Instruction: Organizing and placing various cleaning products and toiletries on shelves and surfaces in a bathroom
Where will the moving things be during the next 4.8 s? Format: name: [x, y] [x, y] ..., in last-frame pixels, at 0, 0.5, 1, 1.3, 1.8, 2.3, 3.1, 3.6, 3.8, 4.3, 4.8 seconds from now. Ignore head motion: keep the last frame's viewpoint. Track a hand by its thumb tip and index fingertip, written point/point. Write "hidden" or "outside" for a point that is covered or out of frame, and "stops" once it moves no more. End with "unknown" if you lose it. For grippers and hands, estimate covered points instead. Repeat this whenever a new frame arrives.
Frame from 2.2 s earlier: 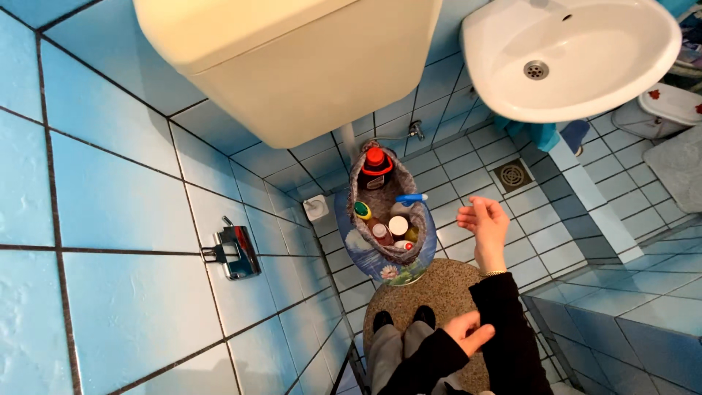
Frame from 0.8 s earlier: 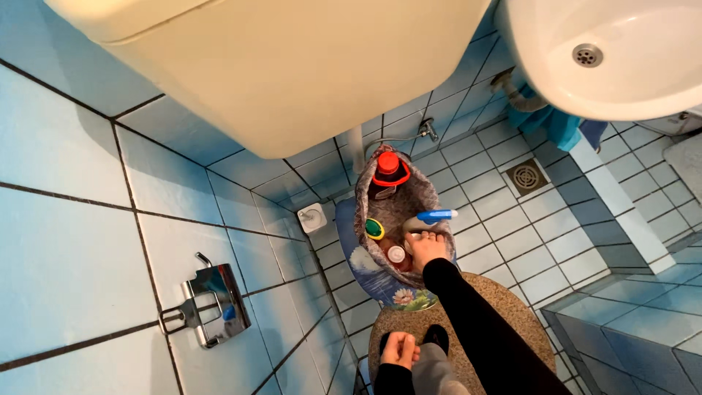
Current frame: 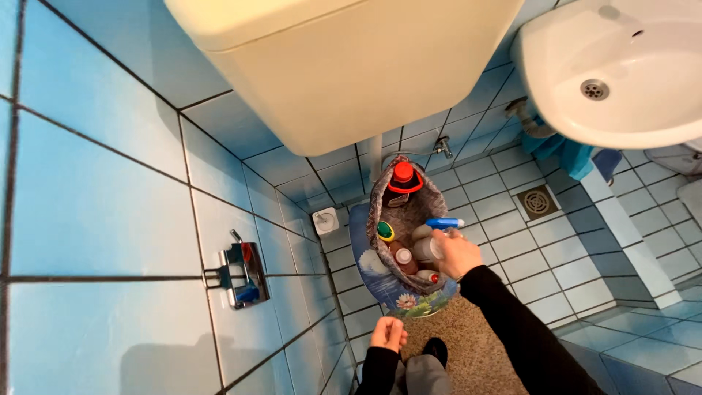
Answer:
white patterned spray can: [429, 249] [464, 256] [460, 223] [424, 166] outside outside outside outside stops
left hand: [398, 320]/[401, 325] [444, 292]/[408, 249] [468, 251]/[398, 216] [450, 228]/[378, 171] [333, 39]/outside [414, 182]/[418, 144] [404, 218]/[403, 188] [388, 242]/[390, 215] [386, 251]/[389, 232] [394, 299]/[390, 280] [407, 339]/[405, 324]
right hand: [438, 262]/[434, 234] [461, 263]/[478, 222] [448, 206]/[491, 151] [436, 168]/[420, 37] outside outside outside outside outside [489, 224]/[481, 202] [450, 268]/[446, 262]

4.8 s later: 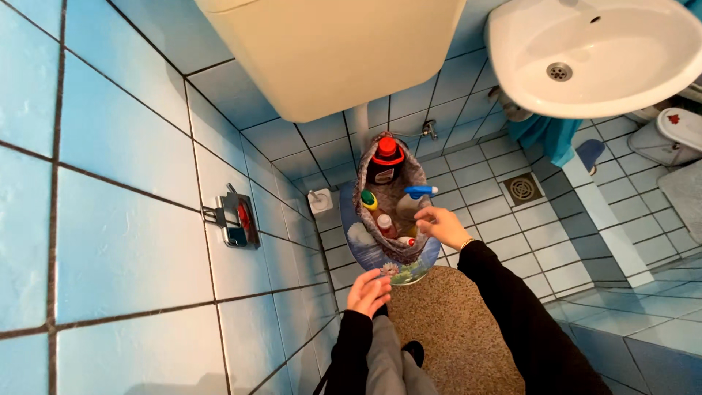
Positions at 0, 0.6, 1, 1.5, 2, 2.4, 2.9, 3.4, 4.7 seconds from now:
yellow air freshener can: [408, 229] [403, 221] [401, 219] [402, 220] [406, 223] [408, 220] [407, 207] [388, 195] outside
left hand: [379, 283]/[379, 274] [390, 291]/[392, 285] [382, 288]/[384, 283] [380, 288]/[382, 283] [377, 287]/[379, 282] [379, 283]/[381, 279] [386, 262]/[385, 255] [372, 205]/[393, 221] [384, 90]/[379, 65]
right hand: [418, 225]/[415, 220] [409, 229]/[403, 226] [414, 236]/[418, 230] [419, 247]/[414, 229] [424, 245]/[417, 230] [425, 241]/[422, 222] [429, 238]/[427, 209] [429, 227]/[410, 185] [378, 76]/[420, 25]

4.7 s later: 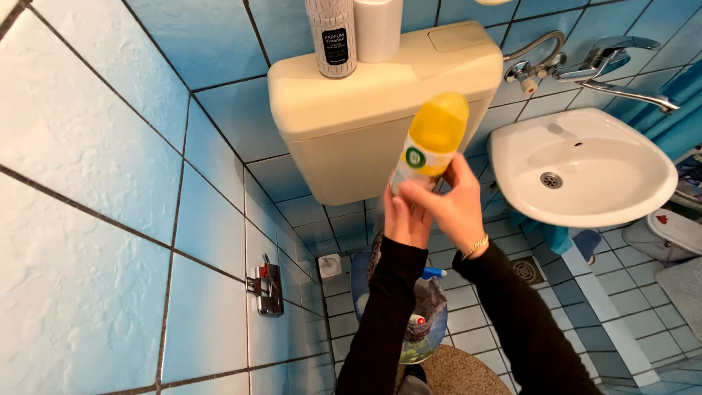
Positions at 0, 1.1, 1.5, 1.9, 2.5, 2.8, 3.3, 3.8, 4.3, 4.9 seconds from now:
white patterned spray can: [332, 33] [332, 33] [332, 33] [332, 33] [332, 33] [326, 34] [319, 34] [326, 32] [322, 44] hidden
yellow air freshener can: [429, 145] [426, 21] [426, 13] [426, 13] outside outside [414, 4] [385, 13] [368, 32] hidden
white toilet paper roll: [377, 27] [377, 27] [377, 27] [377, 27] [371, 29] [396, 59] [420, 85] [400, 90] [398, 116] [341, 231]
left hand: [399, 194]/[395, 169] [386, 205]/[387, 194] [392, 251]/[393, 241] [378, 270]/[380, 262] [338, 113]/[315, 94] [348, 81]/[306, 53] [342, 79]/[302, 49] [347, 75]/[307, 43] [307, 126]/[282, 104] [303, 304]/[293, 302]
right hand: [396, 190]/[428, 155] [410, 53]/[438, 21] [404, 46]/[438, 14] [406, 43]/[440, 9] [366, 31]/[381, 15] [399, 63]/[412, 48] [420, 56]/[436, 63] [397, 63]/[411, 70] [415, 103]/[422, 104] [357, 219]/[355, 214]

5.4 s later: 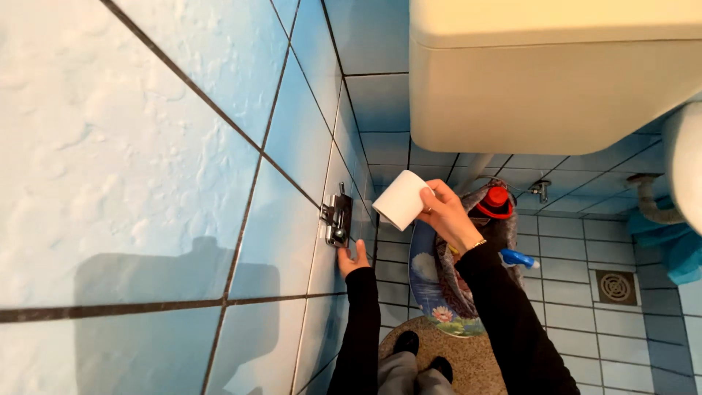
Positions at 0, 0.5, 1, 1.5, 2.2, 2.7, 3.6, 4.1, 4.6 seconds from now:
white toilet paper roll: [401, 200] [388, 179] [360, 172] [356, 191] [345, 212] [342, 217] [343, 220] [338, 215] [338, 215]
chrome toilet paper holder cover: [340, 221] [341, 227] [349, 235] [360, 233] [356, 225] [358, 227] [359, 229] [385, 235] [385, 235]
left hand: [358, 239]/[342, 242] [360, 249]/[361, 258] [368, 263]/[371, 278] [377, 258]/[383, 273] [373, 247]/[379, 257] [376, 247]/[377, 259] [376, 249]/[367, 259] [382, 268]/[372, 270] [441, 279]/[436, 274]
right hand: [423, 187]/[420, 190] [405, 167]/[404, 168] [375, 163]/[375, 163] [367, 193]/[364, 194] [368, 214]/[360, 207] [374, 238]/[370, 230] [394, 248]/[391, 241] [442, 262]/[434, 253] [552, 249]/[540, 248]

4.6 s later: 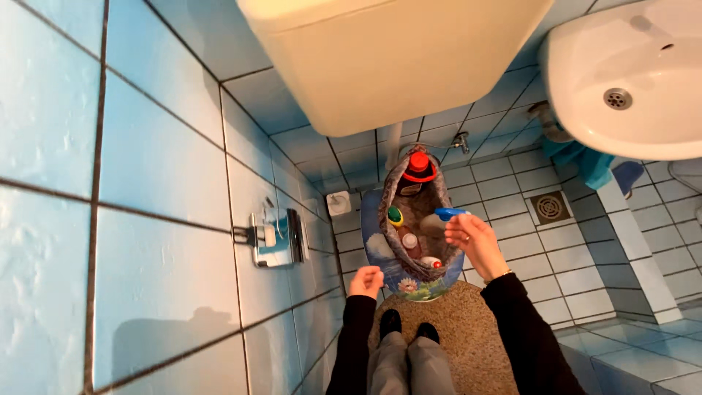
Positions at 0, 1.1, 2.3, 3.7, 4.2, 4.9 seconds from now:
dark bottle with red cap: [416, 173] [416, 173] [428, 189] [430, 202] [540, 217] outside
left hand: [381, 272]/[377, 268] [415, 198]/[402, 173] [402, 204]/[388, 195] [400, 250]/[389, 240] [389, 249]/[382, 236] [555, 324]/[549, 307]
right hand: [461, 217]/[453, 219] [446, 176]/[446, 167] [427, 200]/[431, 200] [436, 188]/[439, 199] [560, 195]/[554, 211] outside

